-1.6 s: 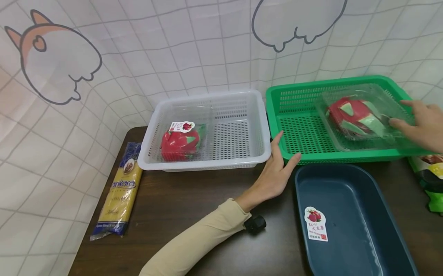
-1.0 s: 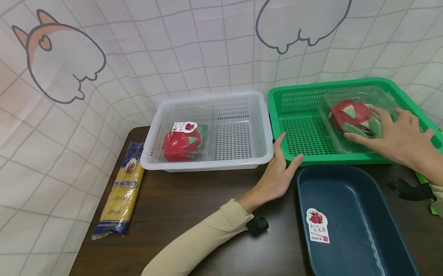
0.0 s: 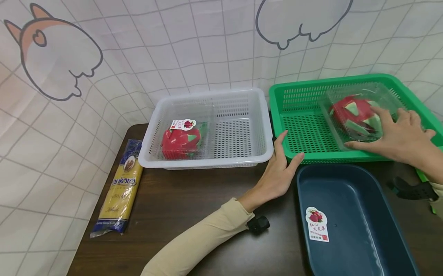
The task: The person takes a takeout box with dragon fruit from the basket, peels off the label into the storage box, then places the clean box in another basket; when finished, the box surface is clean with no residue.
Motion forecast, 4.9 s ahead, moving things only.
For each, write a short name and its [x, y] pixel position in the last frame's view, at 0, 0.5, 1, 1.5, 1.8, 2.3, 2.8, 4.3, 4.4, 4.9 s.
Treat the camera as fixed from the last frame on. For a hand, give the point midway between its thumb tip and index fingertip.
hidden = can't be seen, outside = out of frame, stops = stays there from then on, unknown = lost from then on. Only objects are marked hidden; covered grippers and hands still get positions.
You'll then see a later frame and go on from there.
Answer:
left hand: [291, 140] [291, 140] [288, 142] [266, 172] [195, 165] [150, 151] [154, 149] stops
right hand: [358, 126] [357, 126] [345, 117] [306, 121] [279, 123] [235, 128] [217, 138] [207, 126] [208, 125] [204, 118]

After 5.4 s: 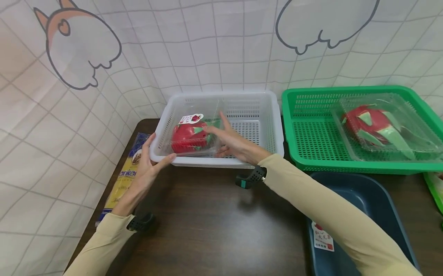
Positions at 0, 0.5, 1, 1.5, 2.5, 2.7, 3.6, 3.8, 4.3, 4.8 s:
clear plastic box with dragon fruit: [192, 129] [196, 127] [199, 118] [210, 137] [240, 218] [239, 223] [240, 226] [241, 227] [233, 225] [230, 220]
white dragon fruit label sticker: [191, 119] [194, 118] [199, 103] [202, 117] [231, 213] [231, 223] [235, 229] [236, 231] [227, 225] [225, 213]
left hand: [166, 144] [166, 144] [166, 143] [165, 145] [170, 146] [168, 146] [200, 185] [201, 185] [194, 185] [190, 184]
right hand: [213, 120] [217, 120] [226, 108] [243, 114] [262, 179] [259, 185] [259, 187] [259, 189] [268, 181] [270, 190]

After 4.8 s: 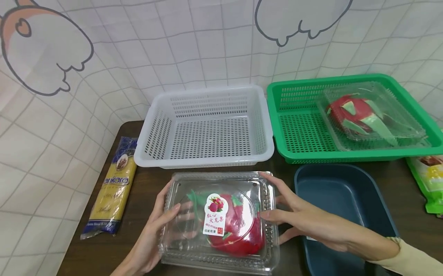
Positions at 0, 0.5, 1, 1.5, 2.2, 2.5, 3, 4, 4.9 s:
clear plastic box with dragon fruit: [221, 221] [225, 211] [228, 206] [229, 203] stops
white dragon fruit label sticker: [215, 214] [223, 204] [228, 197] [228, 193] [228, 193] [227, 193] stops
left hand: [178, 187] [185, 184] [189, 179] [190, 176] [185, 180] [181, 178] [211, 194] unknown
right hand: [259, 187] [260, 187] [265, 182] [264, 178] [264, 178] [264, 177] [264, 177] [237, 184] [221, 182]

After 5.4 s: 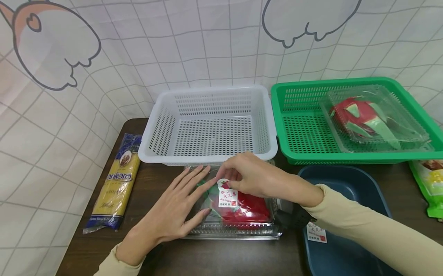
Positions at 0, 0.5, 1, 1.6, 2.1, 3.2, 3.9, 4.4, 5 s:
white dragon fruit label sticker: [228, 194] [229, 206] [273, 205] [344, 212] [347, 216] [343, 215] stops
right hand: [223, 181] [227, 200] [277, 197] [336, 199] [337, 204] [329, 201] [329, 196] [328, 198] [282, 189]

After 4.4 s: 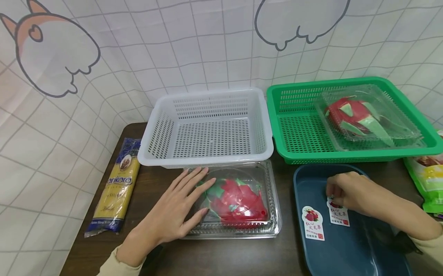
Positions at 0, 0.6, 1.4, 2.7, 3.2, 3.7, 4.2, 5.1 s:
clear plastic box with dragon fruit: [228, 200] [228, 200] [228, 200] [231, 210] [233, 211] [232, 198] [249, 208] [265, 223]
right hand: [324, 196] [279, 188] [267, 187] [273, 191] [282, 192] [291, 170] [285, 167] [264, 179]

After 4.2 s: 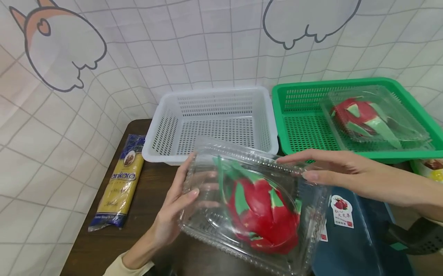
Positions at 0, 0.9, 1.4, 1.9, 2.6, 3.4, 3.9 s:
clear plastic box with dragon fruit: [255, 207] [270, 222] [301, 202] [350, 134] [343, 109] [333, 105] [325, 112]
left hand: [198, 169] [227, 170] [220, 149] [257, 162] [281, 155] [289, 140] [291, 139]
right hand: [292, 167] [270, 179] [314, 151] [375, 106] [376, 91] [360, 81] [345, 85]

